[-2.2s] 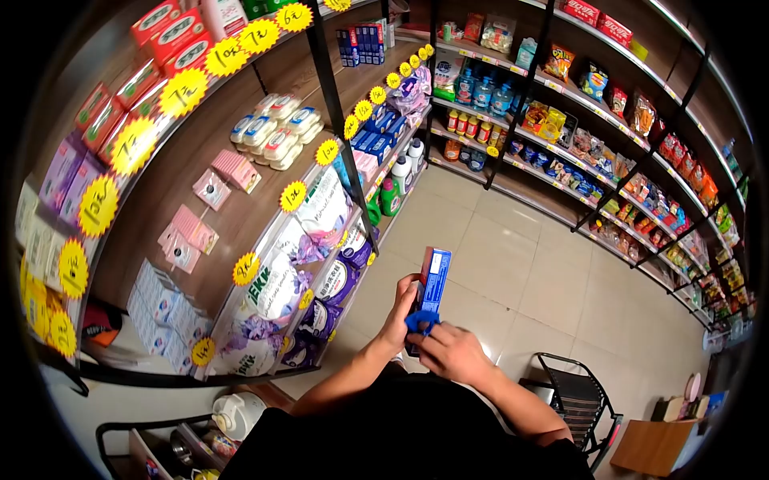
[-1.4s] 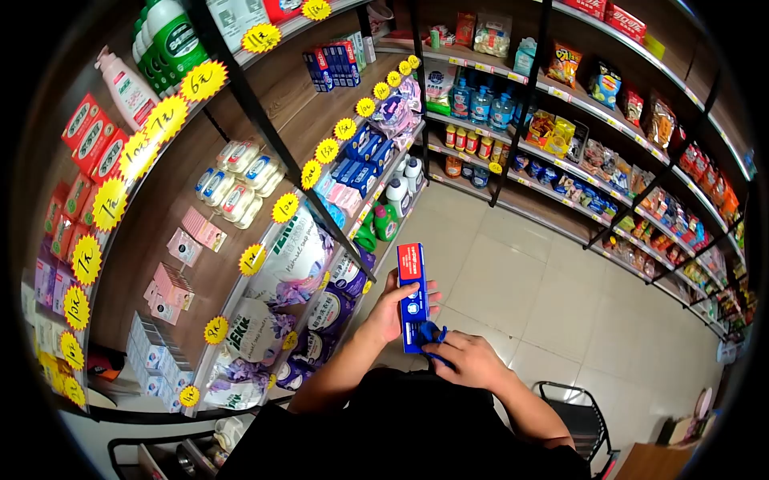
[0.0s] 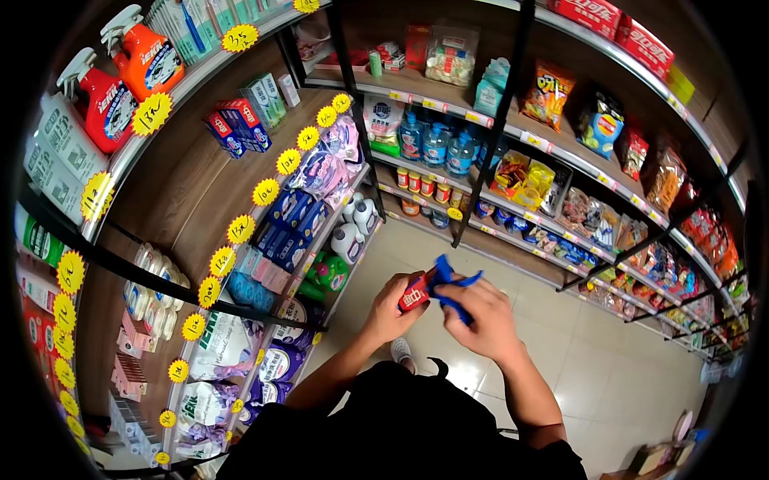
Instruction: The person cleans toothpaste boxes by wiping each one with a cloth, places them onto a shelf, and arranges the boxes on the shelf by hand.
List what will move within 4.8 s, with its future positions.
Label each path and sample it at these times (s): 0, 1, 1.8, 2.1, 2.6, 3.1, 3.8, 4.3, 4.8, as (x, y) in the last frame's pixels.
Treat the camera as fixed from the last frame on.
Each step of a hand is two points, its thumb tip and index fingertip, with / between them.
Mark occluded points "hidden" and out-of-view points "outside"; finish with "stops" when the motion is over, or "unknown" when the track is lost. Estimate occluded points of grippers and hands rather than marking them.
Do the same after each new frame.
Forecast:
blue cleaning cloth: (452, 288) (454, 172) (445, 184) (446, 215) (378, 243) (324, 206) (299, 124) (289, 137) (287, 138)
red and blue toothpaste box: (417, 292) (392, 224) (378, 233) (357, 244) (318, 222) (276, 200) (230, 154) (232, 149) (232, 147)
left hand: (425, 303)/(420, 278) (413, 203)/(389, 192) (362, 213)/(367, 196) (339, 217)/(347, 193) (290, 207)/(302, 196) (277, 183)/(266, 179) (238, 139)/(225, 140) (233, 136)/(222, 134) (237, 136)/(214, 130)
right hand: (454, 308)/(447, 287) (460, 178)/(448, 163) (457, 199)/(446, 185) (437, 202)/(426, 202) (352, 227)/(350, 241) (304, 200)/(302, 193) (274, 118)/(275, 117) (264, 135)/(263, 129) (263, 138)/(263, 136)

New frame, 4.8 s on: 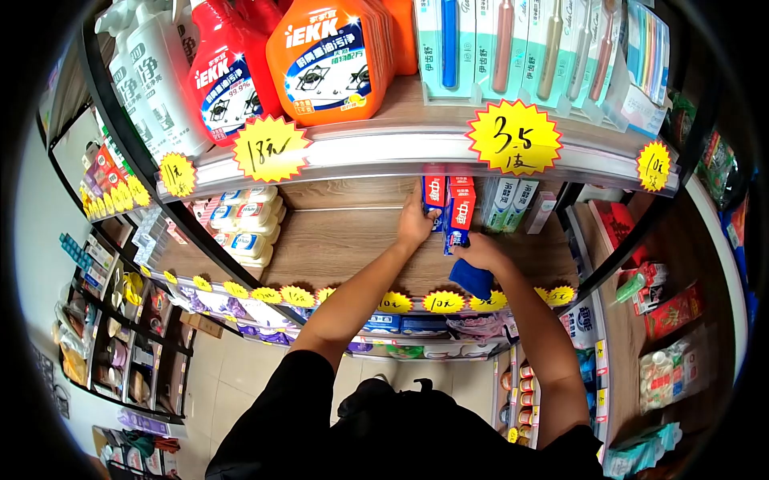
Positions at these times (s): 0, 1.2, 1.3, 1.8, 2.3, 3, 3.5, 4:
blue cleaning cloth: (472, 278) (469, 276) (469, 275) (475, 272) (483, 276) (324, 404) (193, 446) (147, 404)
left hand: (436, 211)/(420, 177) (437, 206)/(422, 174) (438, 207)/(420, 176) (439, 210)/(421, 178) (433, 219)/(420, 196) (314, 394)/(314, 384) (180, 442)/(180, 433) (138, 404)/(135, 398)
right hand: (453, 250)/(459, 243) (451, 250)/(459, 245) (451, 251)/(459, 246) (461, 248)/(469, 240) (481, 242)/(478, 240) (323, 395)/(323, 376) (194, 437)/(198, 429) (145, 390)/(150, 391)

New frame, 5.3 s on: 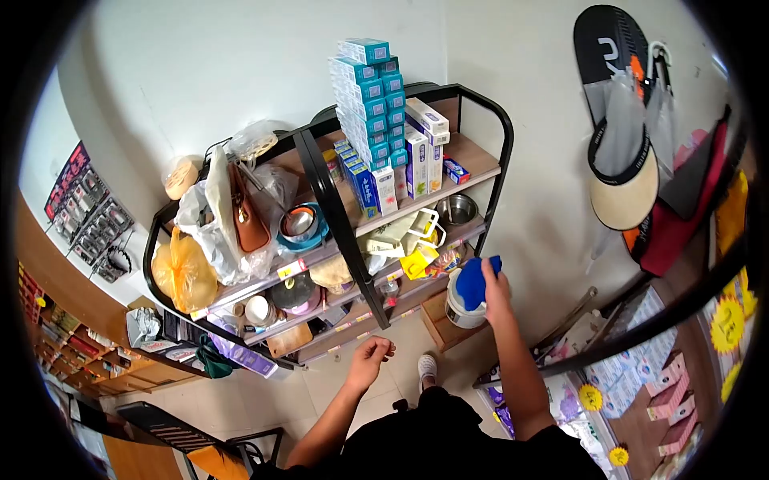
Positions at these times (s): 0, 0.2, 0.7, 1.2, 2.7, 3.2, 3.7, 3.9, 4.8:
blue cleaning cloth: (475, 282) (470, 238) (465, 198) (466, 213) (496, 468) outside outside outside hidden
red and blue toothpaste box: (455, 169) (455, 169) (453, 166) (463, 175) (516, 462) outside outside outside hidden
left hand: (387, 344)/(392, 345) (388, 301)/(393, 309) (403, 247)/(406, 252) (426, 235)/(429, 240) (504, 464)/(522, 466) outside outside outside unknown
right hand: (488, 259)/(479, 270) (481, 202)/(477, 215) (451, 176)/(463, 174) (468, 193)/(482, 192) (458, 477)/(478, 470) outside outside outside unknown

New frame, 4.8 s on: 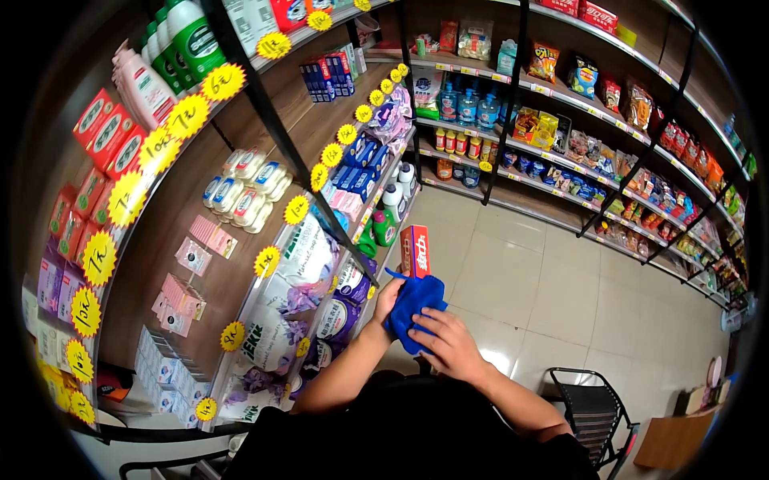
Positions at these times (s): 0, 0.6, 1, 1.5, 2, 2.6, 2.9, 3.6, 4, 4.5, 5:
blue cleaning cloth: (416, 310) (489, 204) (487, 202) (467, 116) (460, 116) (471, 69) (461, 74) (414, 85) (406, 94) (401, 98) (393, 76)
red and blue toothpaste box: (416, 274) (489, 252) (480, 178) (462, 150) (445, 101) (446, 99) (446, 98) (382, 89) (364, 92) (361, 81) (350, 64)
left hand: (402, 276)/(424, 272) (484, 223)/(491, 223) (467, 168)/(486, 172) (453, 136)/(466, 136) (437, 100)/(444, 98) (464, 107)/(450, 95) (451, 105)/(438, 93) (369, 87)/(376, 84) (356, 86)/(356, 87) (351, 78)/(355, 75) (353, 64)/(340, 63)
right hand: (422, 351)/(412, 332) (496, 219)/(499, 203) (494, 230)/(492, 204) (478, 128)/(475, 110) (474, 126)/(466, 114) (483, 72)/(473, 62) (469, 77)/(460, 69) (422, 90)/(419, 80) (408, 84)/(394, 92) (392, 92)/(387, 99) (382, 71)/(375, 74)

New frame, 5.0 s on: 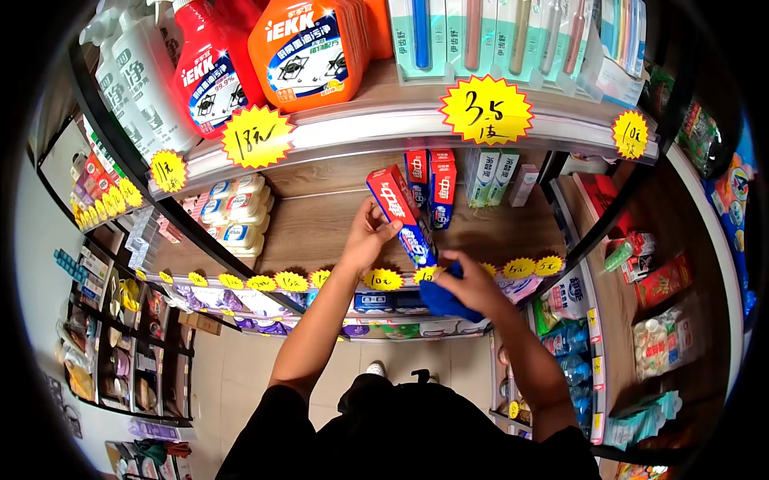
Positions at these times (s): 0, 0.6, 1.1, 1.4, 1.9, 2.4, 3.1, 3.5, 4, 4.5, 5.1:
blue cleaning cloth: (448, 296) (459, 238) (454, 238) (453, 238) (453, 236) (454, 239) (469, 234) (464, 240) (459, 238) stops
red and blue toothpaste box: (402, 216) (416, 188) (421, 187) (420, 188) (419, 187) (419, 189) (419, 188) (415, 186) (414, 187) stops
left hand: (402, 222)/(392, 197) (415, 198)/(406, 178) (416, 194)/(405, 168) (417, 195)/(406, 168) (420, 195)/(402, 166) (420, 197)/(397, 169) (415, 193)/(401, 167) (415, 193)/(401, 168) (421, 197)/(395, 161) (420, 200)/(410, 161) (420, 201)/(409, 161)
right hand: (435, 276)/(445, 259) (437, 223)/(454, 208) (434, 219)/(440, 215) (435, 216)/(443, 212) (434, 217)/(441, 211) (435, 223)/(441, 215) (449, 218)/(456, 208) (444, 224)/(454, 212) (437, 221)/(440, 206) (435, 218)/(435, 201) (438, 218)/(438, 199)

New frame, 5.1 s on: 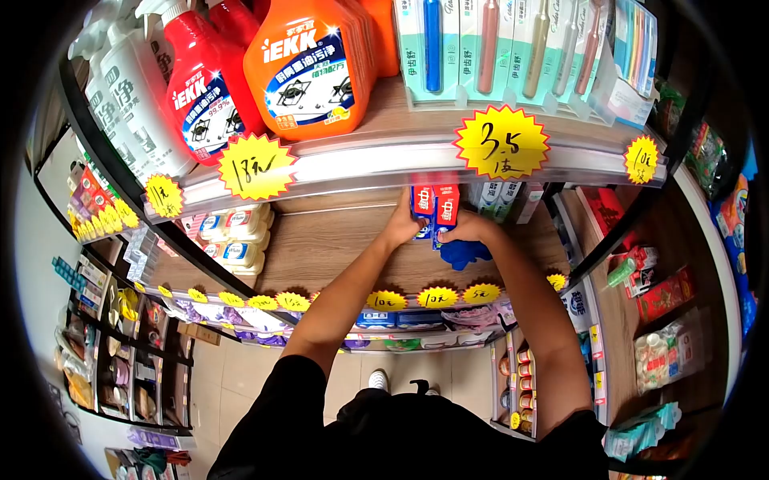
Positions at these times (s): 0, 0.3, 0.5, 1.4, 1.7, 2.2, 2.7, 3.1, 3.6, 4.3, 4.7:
blue cleaning cloth: (463, 253) (463, 254) (460, 259) (459, 262) (460, 264) (464, 265) (462, 290) (407, 318) (387, 323) (387, 325) (388, 358)
left hand: (424, 220)/(413, 180) (425, 224)/(410, 180) (427, 224)/(400, 179) (425, 225)/(399, 183) (423, 226)/(397, 184) (422, 227)/(393, 188) (438, 292)/(422, 257) (404, 314)/(396, 299) (382, 321)/(374, 306) (382, 323)/(375, 310) (387, 358)/(381, 338)
right hand: (442, 238)/(441, 218) (439, 240)/(440, 224) (437, 238)/(446, 233) (436, 237)/(450, 240) (436, 237)/(451, 242) (441, 240)/(455, 241) (470, 255)/(465, 262) (436, 244)/(458, 233) (431, 238)/(457, 229) (431, 239)/(458, 231) (403, 339)/(395, 327)

